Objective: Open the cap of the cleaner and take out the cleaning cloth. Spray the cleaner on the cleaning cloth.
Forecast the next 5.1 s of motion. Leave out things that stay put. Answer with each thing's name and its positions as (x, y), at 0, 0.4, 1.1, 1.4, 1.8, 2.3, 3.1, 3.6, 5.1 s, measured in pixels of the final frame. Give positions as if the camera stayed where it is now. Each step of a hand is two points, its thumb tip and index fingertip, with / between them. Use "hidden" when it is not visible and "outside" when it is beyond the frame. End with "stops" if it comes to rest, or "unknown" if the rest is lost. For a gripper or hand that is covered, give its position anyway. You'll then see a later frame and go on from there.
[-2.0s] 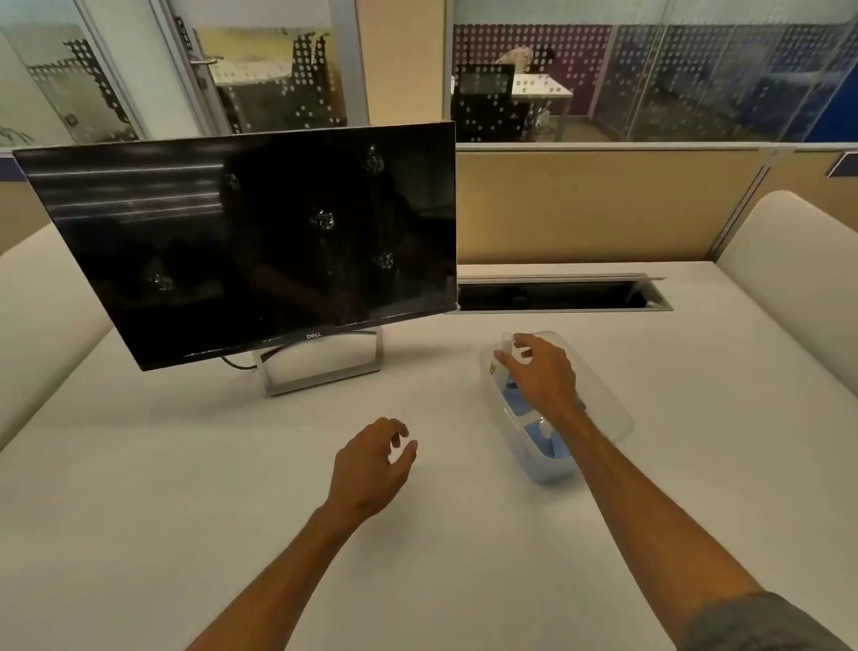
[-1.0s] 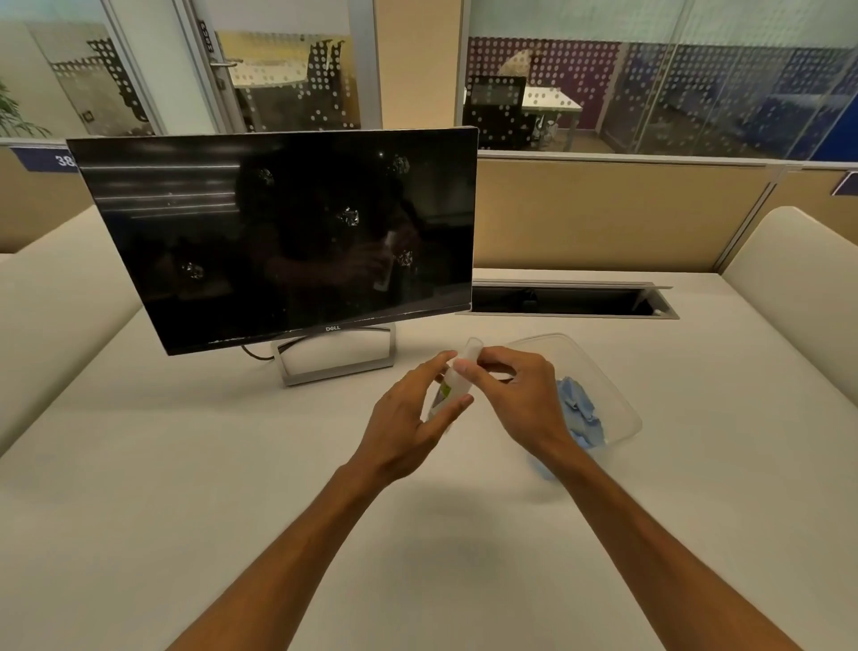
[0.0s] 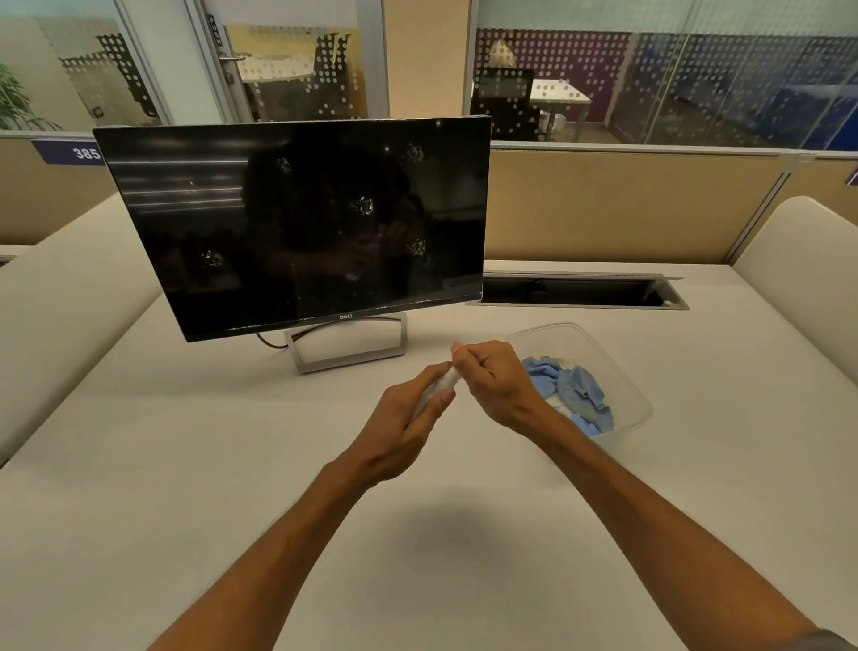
white spray bottle with green label: (436, 389) (427, 389) (427, 407) (434, 411) (443, 403) (458, 403) (455, 372) (452, 368) (481, 376)
small clear bottle cap: (458, 358) (455, 356) (472, 407) stops
small light blue cleaning cloth: (542, 373) (542, 373) (542, 373) (542, 373) (542, 373) (539, 373) (538, 340) (470, 356) (415, 366)
left hand: (450, 389)/(456, 365) (442, 388)/(444, 382) (439, 395)/(444, 384) (445, 397)/(443, 377) (453, 385)/(448, 367) (467, 384)/(465, 369) (464, 367)/(470, 366) (478, 357)/(465, 323) (410, 361)/(412, 354)
right hand: (453, 346)/(460, 379) (453, 350)/(456, 361) (470, 406)/(467, 388) (465, 407)/(467, 386) (477, 379)/(474, 362) (542, 373)/(543, 364) (543, 326)/(541, 332) (468, 351)/(468, 343) (503, 318)/(474, 344)

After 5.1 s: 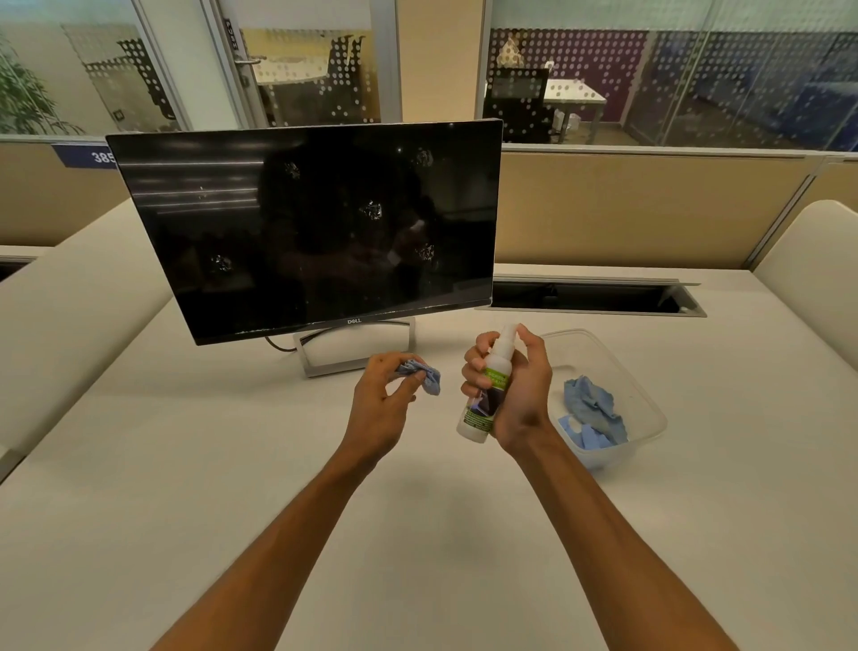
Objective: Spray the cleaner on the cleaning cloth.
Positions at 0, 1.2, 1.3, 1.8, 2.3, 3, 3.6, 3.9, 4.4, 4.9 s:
white spray bottle with green label: (488, 387) (488, 385) (494, 389) (498, 404) (488, 414) (487, 419) (519, 423) (515, 427) stops
small light blue cleaning cloth: (421, 376) (429, 387) (421, 384) (419, 375) (413, 376) (412, 376) (405, 386) (407, 390) (402, 385) (355, 341)
left hand: (416, 369)/(419, 362) (429, 376)/(429, 376) (424, 373)/(421, 373) (418, 369)/(423, 367) (410, 376)/(414, 368) (409, 377)/(414, 368) (401, 390)/(408, 379) (403, 391)/(408, 381) (400, 381)/(399, 373) (352, 338)/(341, 318)
right hand: (511, 328)/(482, 354) (513, 324)/(481, 373) (517, 326)/(489, 376) (507, 335)/(489, 393) (461, 358)/(469, 400) (455, 363)/(468, 405) (518, 387)/(515, 412) (522, 395)/(512, 415) (492, 372)/(496, 353) (371, 341)/(375, 327)

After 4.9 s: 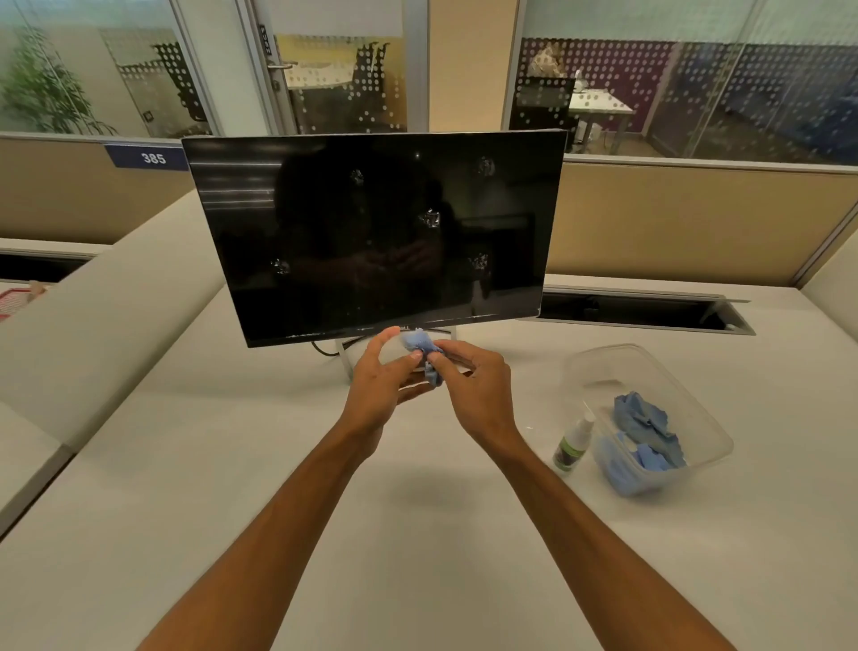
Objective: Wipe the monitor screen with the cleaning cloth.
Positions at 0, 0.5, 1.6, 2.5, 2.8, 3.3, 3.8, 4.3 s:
small light blue cleaning cloth: (424, 352) (366, 239) (279, 297) (206, 200) (242, 307) (245, 199) (273, 247) (306, 287)
left hand: (417, 348)/(401, 327) (259, 301)/(259, 300) (222, 272)/(225, 257) (219, 276)/(224, 256) (219, 277)/(223, 256) (210, 226)/(219, 211) (196, 158)/(195, 126) (212, 152)/(234, 132)
right hand: (436, 351)/(438, 337) (378, 239)/(374, 224) (290, 305)/(281, 293) (237, 226)/(218, 201) (253, 315)/(246, 304) (273, 202)/(260, 185) (297, 249)/(285, 244) (328, 285)/(316, 279)

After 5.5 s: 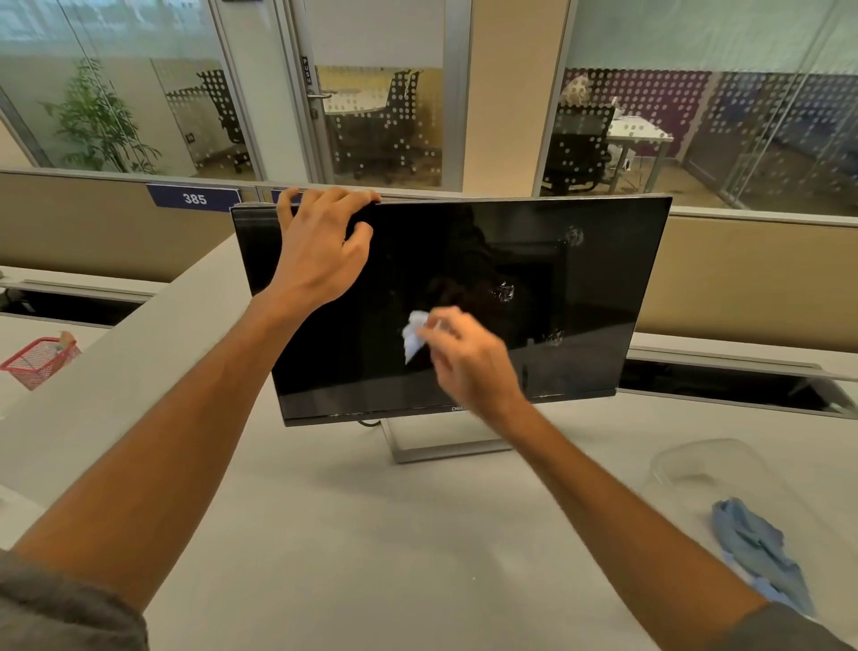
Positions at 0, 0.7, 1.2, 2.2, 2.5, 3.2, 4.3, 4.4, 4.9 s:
small light blue cleaning cloth: (417, 333) (468, 378) (513, 246) (570, 216) (557, 256) (551, 307) (596, 237) (603, 219) (567, 383)
left hand: (363, 220)/(378, 192) (412, 225)/(424, 196) (444, 240)/(456, 193) (499, 238)/(510, 193) (505, 236)/(516, 194) (503, 235)/(519, 198) (534, 245)/(550, 188) (539, 244)/(554, 189) (540, 240)/(556, 193)
right hand: (440, 331)/(427, 321) (481, 395)/(474, 381) (530, 248)/(521, 239) (594, 225)/(580, 204) (571, 262)/(566, 250) (566, 311)/(562, 294) (606, 250)/(607, 231) (612, 228)/(611, 209) (570, 391)/(574, 387)

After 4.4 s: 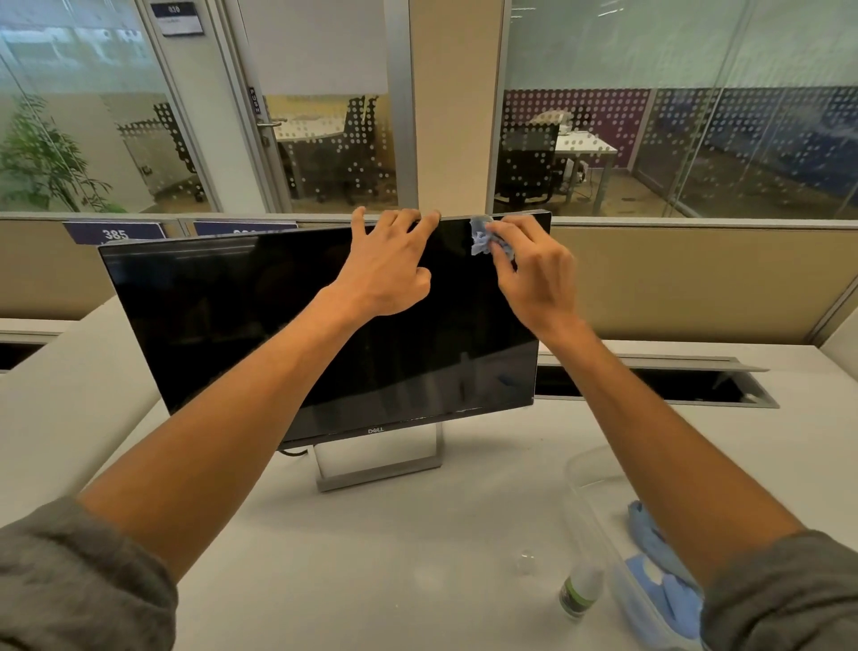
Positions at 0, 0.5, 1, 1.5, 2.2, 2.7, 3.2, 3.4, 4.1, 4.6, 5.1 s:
small light blue cleaning cloth: (484, 236) (482, 396) (533, 215) (528, 320) (521, 391) (437, 360) (269, 439) (227, 460) (220, 457) (296, 447) (386, 428)
left hand: (422, 264)/(435, 210) (421, 260)/(437, 214) (420, 261)/(437, 216) (419, 258)/(437, 216) (409, 264)/(437, 211) (297, 290)/(302, 230) (177, 324)/(142, 266) (156, 383)/(118, 344) (166, 418)/(183, 397) (164, 416)/(177, 397) (167, 417)/(175, 398)
right hand: (493, 244)/(491, 227) (485, 404)/(489, 399) (542, 224)/(541, 215) (525, 327)/(530, 320) (523, 394)/(525, 387) (436, 366)/(442, 350) (265, 452)/(266, 439) (229, 482)/(226, 460) (229, 484)/(225, 462) (307, 464)/(306, 445) (394, 453)/(394, 440)

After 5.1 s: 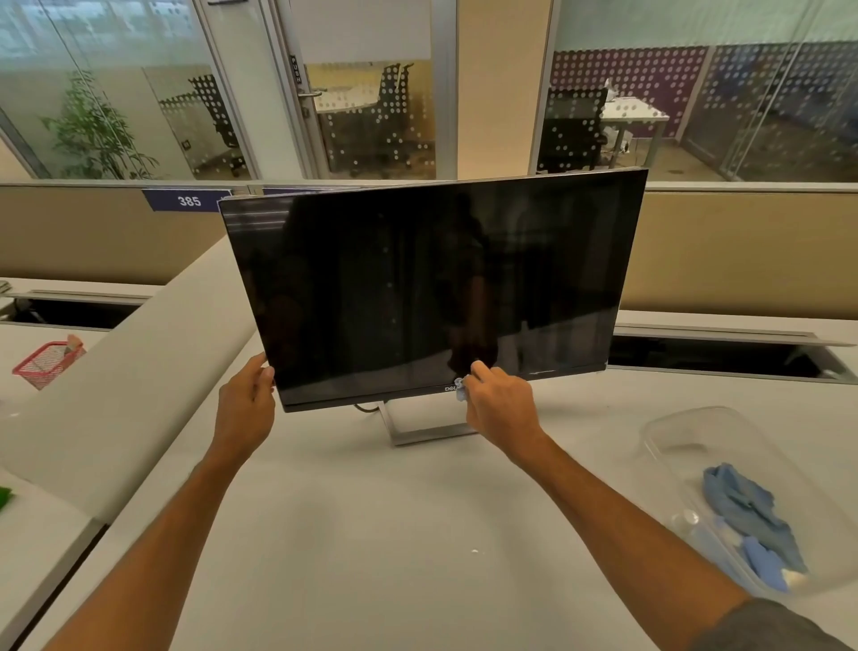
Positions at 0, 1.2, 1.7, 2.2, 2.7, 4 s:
small light blue cleaning cloth: (463, 387) (606, 365) (563, 284) (341, 211) (237, 231) (257, 222)
left hand: (266, 367)/(268, 352) (265, 370)/(267, 362) (254, 348)/(254, 324) (234, 266)/(247, 251) (241, 284)/(252, 272) (234, 225)/(252, 191)
right hand: (470, 410)/(471, 398) (606, 362)/(615, 366) (566, 268)/(568, 261) (350, 219)/(340, 207) (257, 250)/(244, 224) (256, 243)/(248, 219)

